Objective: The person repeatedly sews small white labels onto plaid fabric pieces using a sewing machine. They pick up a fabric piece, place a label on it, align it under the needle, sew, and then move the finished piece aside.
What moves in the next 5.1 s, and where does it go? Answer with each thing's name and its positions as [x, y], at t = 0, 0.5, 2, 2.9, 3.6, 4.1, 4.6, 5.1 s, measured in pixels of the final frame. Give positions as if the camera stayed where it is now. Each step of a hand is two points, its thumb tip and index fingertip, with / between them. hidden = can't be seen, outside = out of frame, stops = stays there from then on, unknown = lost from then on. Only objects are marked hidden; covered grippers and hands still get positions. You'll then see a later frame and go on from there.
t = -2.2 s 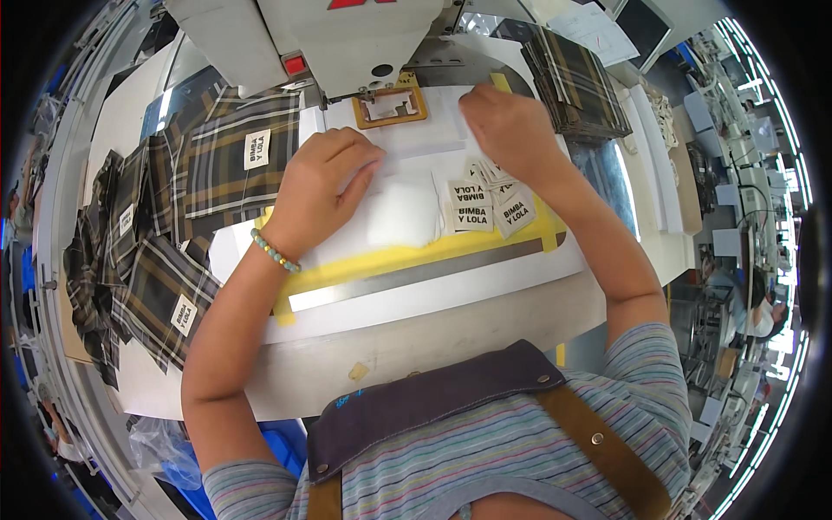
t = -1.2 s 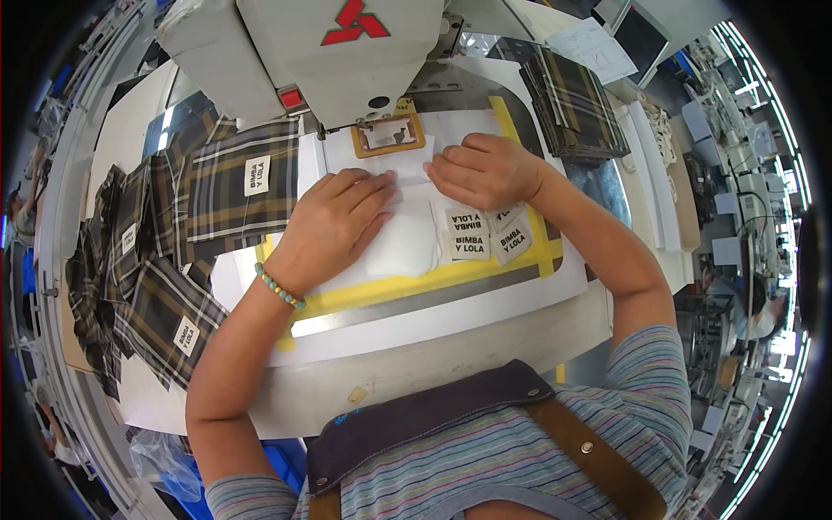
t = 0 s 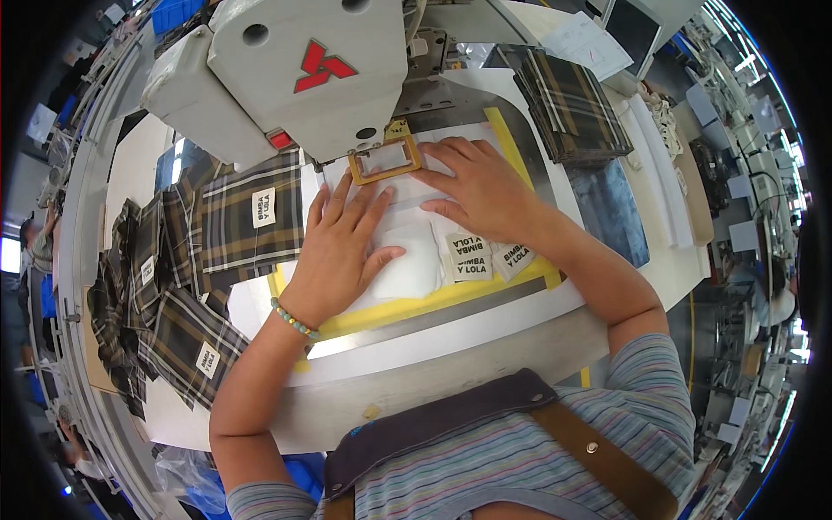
dark plaid fabric piece: [581, 103] [581, 103] [577, 99] [488, 133] [439, 146] [379, 168] stops
left hand: [396, 249]/[386, 188] [404, 246]/[389, 177] [369, 223]/[367, 197] [436, 187]/[446, 175] [391, 214]/[403, 202] [333, 237]/[341, 217] [340, 255]/[340, 215] [343, 258]/[345, 215]
right hand: [426, 208]/[417, 173] [425, 208]/[415, 171] [592, 87]/[590, 79] [486, 190]/[487, 185] [480, 189]/[481, 189] [455, 186]/[443, 174] [463, 211]/[442, 180] [467, 212]/[444, 179]

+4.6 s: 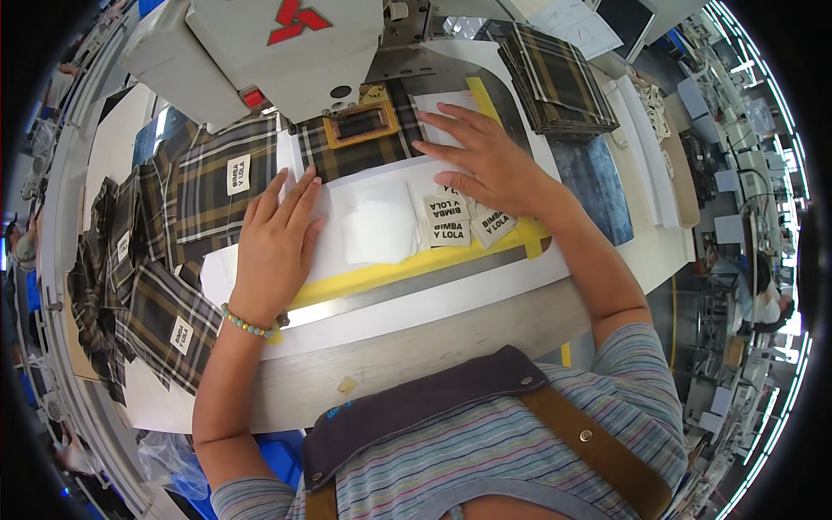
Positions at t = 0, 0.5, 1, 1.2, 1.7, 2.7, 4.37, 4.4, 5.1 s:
white BIMBA Y LOLA label: hidden hidden hidden hidden hidden [479, 165] [362, 130] stops
left hand: [314, 222]/[314, 180] [317, 225]/[319, 180] [322, 229]/[323, 187] [320, 228]/[320, 183] [315, 231]/[319, 177] [310, 229]/[320, 183] [344, 191]/[349, 156] stops
right hand: [441, 178]/[419, 146] [444, 180]/[422, 145] [444, 186]/[422, 149] [445, 184]/[422, 150] [446, 171]/[417, 139] [493, 170]/[487, 158] [387, 140]/[380, 134] stops

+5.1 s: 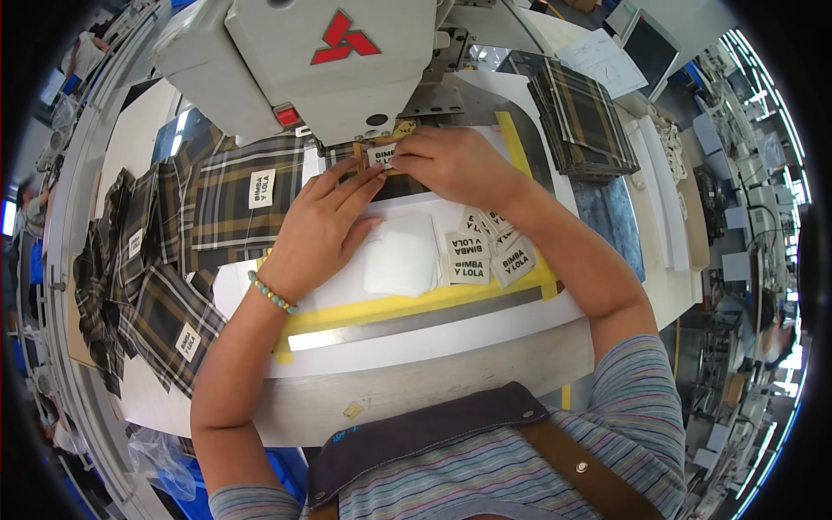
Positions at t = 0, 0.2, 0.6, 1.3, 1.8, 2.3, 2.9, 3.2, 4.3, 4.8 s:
white BIMBA Y LOLA label: [387, 156] [389, 156] [387, 156] [385, 157] [386, 158] [388, 155] [385, 159] [389, 154] [375, 152] [370, 158]
left hand: [369, 222]/[378, 178] [369, 223]/[376, 175] [372, 224]/[376, 175] [352, 209]/[355, 168] [348, 210]/[346, 171] [347, 212]/[343, 170] [355, 212]/[348, 168] [353, 207]/[347, 163] [345, 217]/[362, 184] [355, 195]/[369, 165]
right hand: [411, 170]/[403, 165] [429, 161]/[413, 153] [434, 165]/[414, 163] [417, 173]/[387, 168] [404, 173]/[382, 168] [404, 172]/[379, 166] [406, 172]/[382, 168] [406, 169]/[380, 161] [497, 125]/[486, 113] [501, 127]/[489, 117]

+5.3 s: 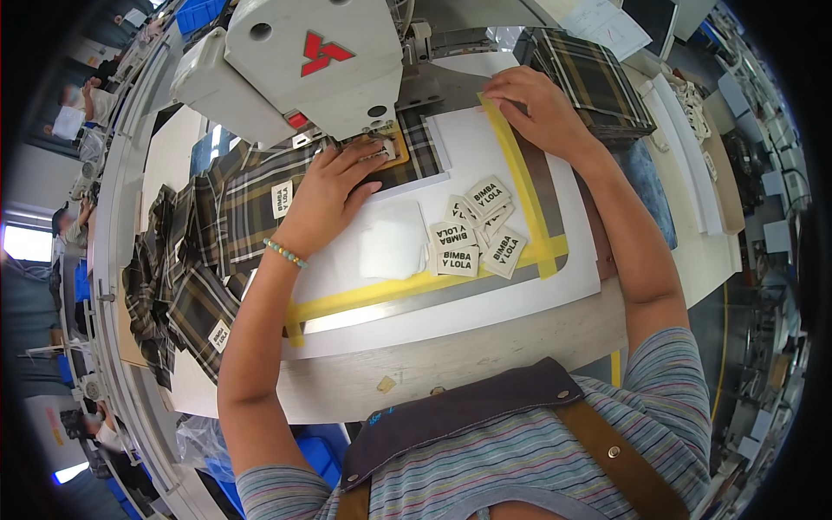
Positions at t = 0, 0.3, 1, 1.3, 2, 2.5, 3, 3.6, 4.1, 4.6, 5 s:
dark plaid fabric piece: [387, 157] [387, 157] [387, 157] [371, 151] [385, 166] [280, 202] [275, 194] [267, 199] stops
white BIMBA Y LOLA label: [377, 152] [373, 147] [371, 142] [371, 142] [389, 169] [287, 206] [279, 196] [274, 201] stops
thin white backing sheet: hidden hidden hidden hidden [405, 239] [405, 239] [408, 227] [405, 196] [392, 157] [398, 149] [398, 149]
left hand: [369, 186]/[381, 157] [369, 177]/[379, 149] [325, 188]/[325, 162] [340, 186]/[330, 154] [343, 199]/[336, 196] [266, 231]/[253, 218] [297, 190]/[279, 157] [380, 225]/[390, 211] [373, 195]/[380, 178] [402, 229]/[397, 183] [420, 224]/[404, 166]
right hand: [501, 104]/[491, 97] [499, 107]/[488, 100] [455, 151]/[433, 122] [445, 174]/[427, 148] [451, 189]/[448, 180] [465, 192]/[468, 181] [433, 230]/[434, 220] [441, 198]/[429, 193] [431, 169]/[426, 164] [430, 197]/[418, 158] [434, 187]/[416, 155]

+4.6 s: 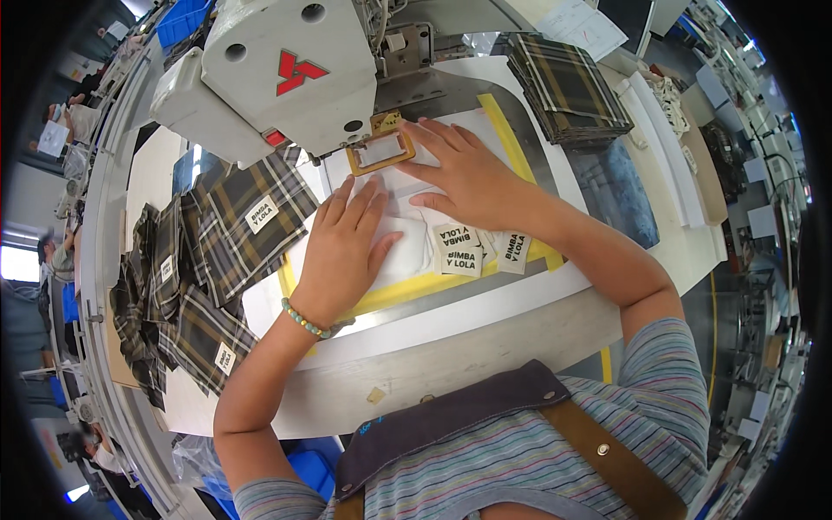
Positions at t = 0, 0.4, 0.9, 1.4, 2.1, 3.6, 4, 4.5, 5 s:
dark plaid fabric piece: [575, 84] [575, 84] [575, 84] [571, 83] [560, 73] [378, 154] stops
left hand: [389, 237]/[382, 192] [406, 231]/[388, 175] [408, 222]/[385, 164] [433, 272]/[431, 205] [399, 229]/[403, 208] [338, 217]/[346, 204] [343, 237]/[343, 202] [341, 240]/[341, 212] [339, 241]/[341, 204]
right hand: [415, 204]/[402, 166] [419, 194]/[399, 164] [438, 175]/[424, 152] [575, 124]/[572, 107] [569, 97]/[576, 94] [439, 171]/[435, 166] [451, 182]/[435, 167] [467, 183]/[445, 172] [466, 183]/[445, 170]

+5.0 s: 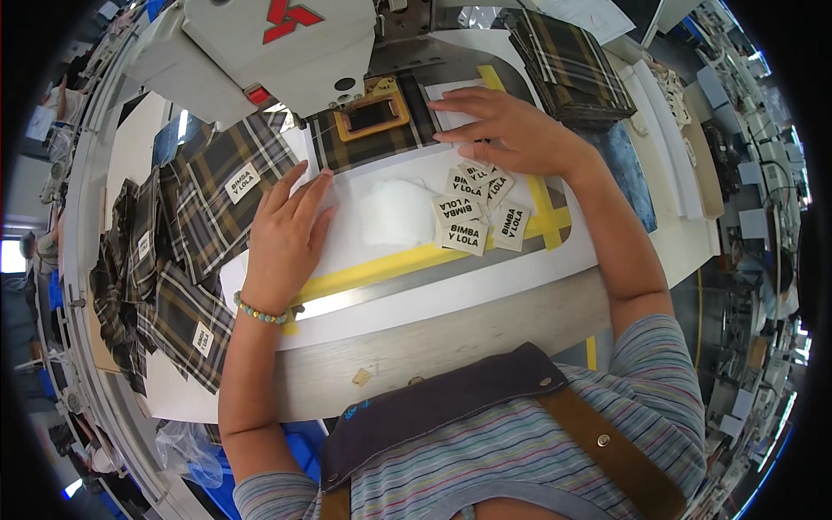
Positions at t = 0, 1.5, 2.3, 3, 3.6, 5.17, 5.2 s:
white BIMBA Y LOLA label: hidden [376, 121] [372, 123] [370, 123] [373, 122] [351, 122] [350, 121]
left hand: [325, 211]/[329, 171] [326, 209]/[328, 179] [364, 176]/[362, 139] [349, 177]/[338, 134] [349, 179]/[340, 134] [352, 176]/[360, 138] [354, 175]/[361, 136]
right hand: [463, 153]/[441, 140] [396, 130]/[389, 125] [393, 142]/[382, 132] [385, 141]/[367, 129] [384, 142]/[374, 136] [400, 141]/[388, 127] [398, 143]/[385, 129]

